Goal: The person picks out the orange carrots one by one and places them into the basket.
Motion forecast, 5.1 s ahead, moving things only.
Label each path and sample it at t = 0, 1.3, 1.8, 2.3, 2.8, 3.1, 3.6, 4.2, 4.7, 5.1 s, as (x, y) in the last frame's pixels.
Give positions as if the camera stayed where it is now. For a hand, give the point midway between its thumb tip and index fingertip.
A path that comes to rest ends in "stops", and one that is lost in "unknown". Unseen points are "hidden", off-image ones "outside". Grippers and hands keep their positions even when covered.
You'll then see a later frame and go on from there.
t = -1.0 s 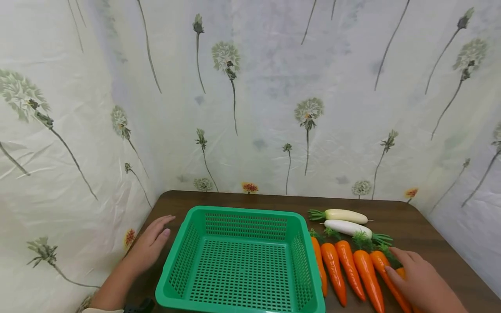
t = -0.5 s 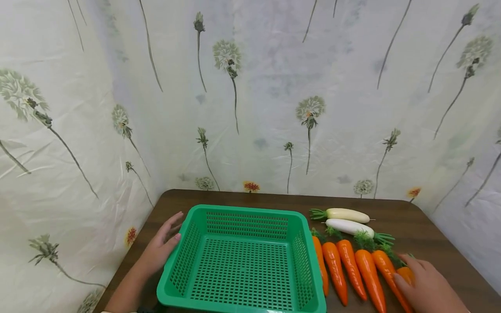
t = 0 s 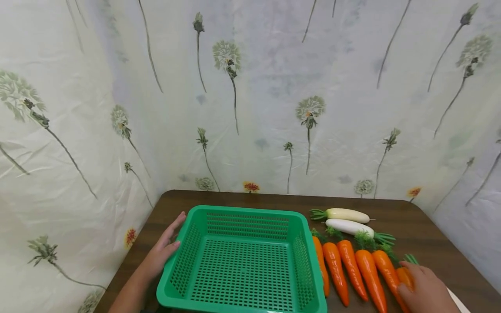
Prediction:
orange carrot: (409, 287) (411, 290) (409, 289) (407, 286) (404, 285) (400, 282) (392, 284) (370, 283) (356, 284) (351, 283)
left hand: (195, 225) (197, 236) stops
right hand: (404, 271) (405, 276) (405, 275) (406, 271) (405, 265) (402, 263) (396, 264) (375, 265) (365, 265) (360, 263)

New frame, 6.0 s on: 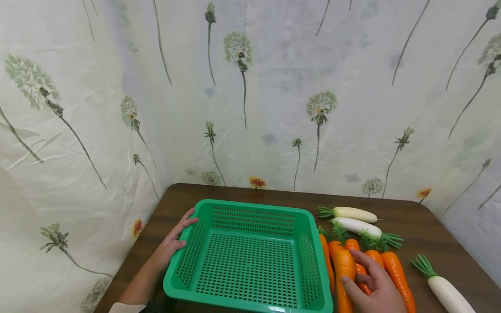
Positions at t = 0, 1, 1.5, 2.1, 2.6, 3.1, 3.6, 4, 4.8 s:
orange carrot: (344, 280) (335, 276) (331, 274) (318, 272) (309, 270) (299, 263) (285, 255) (274, 250) (251, 236)
right hand: (351, 258) (342, 250) (338, 246) (326, 242) (316, 240) (305, 233) (292, 228) (280, 223) (260, 213)

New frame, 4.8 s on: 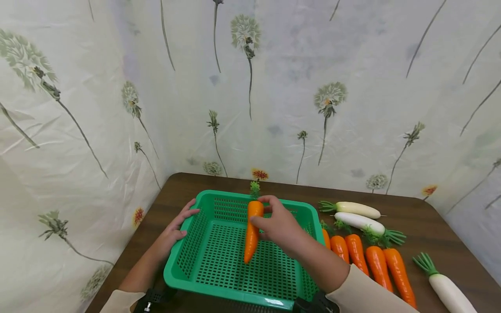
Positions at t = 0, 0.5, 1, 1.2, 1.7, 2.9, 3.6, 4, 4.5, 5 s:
orange carrot: (253, 230) (244, 229) (235, 227) (231, 227) (221, 233) (215, 244) (209, 252) stops
right hand: (263, 207) (254, 207) (244, 206) (240, 207) (230, 212) (226, 224) (227, 226) (231, 223) (237, 217) (256, 219)

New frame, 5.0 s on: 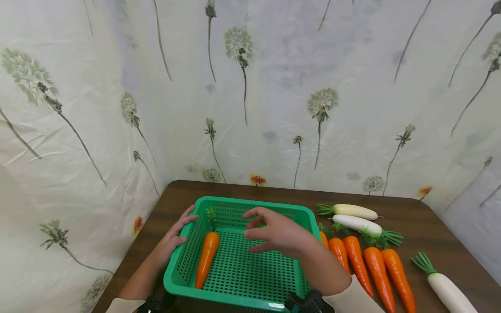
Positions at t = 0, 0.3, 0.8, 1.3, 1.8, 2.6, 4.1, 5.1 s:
right hand: (254, 222) (263, 225) (278, 226) (298, 226) (315, 222) (333, 232) (370, 239) (393, 253)

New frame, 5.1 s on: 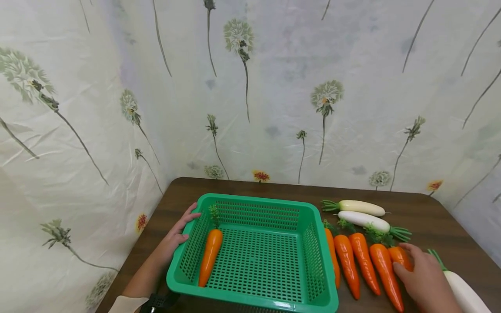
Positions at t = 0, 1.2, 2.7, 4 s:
orange carrot: (406, 272) (405, 276) (393, 269) (364, 263)
right hand: (400, 250) (401, 255) (398, 238) (373, 235)

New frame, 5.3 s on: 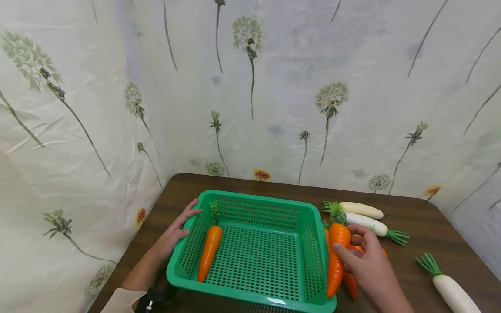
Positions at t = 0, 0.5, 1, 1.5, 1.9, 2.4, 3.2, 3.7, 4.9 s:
orange carrot: (337, 257) (328, 256) (308, 253) (292, 245) (286, 240) (273, 230) (257, 232) (248, 232) (231, 235)
right hand: (346, 230) (338, 229) (318, 225) (302, 216) (295, 213) (282, 204) (264, 208) (255, 209) (239, 214)

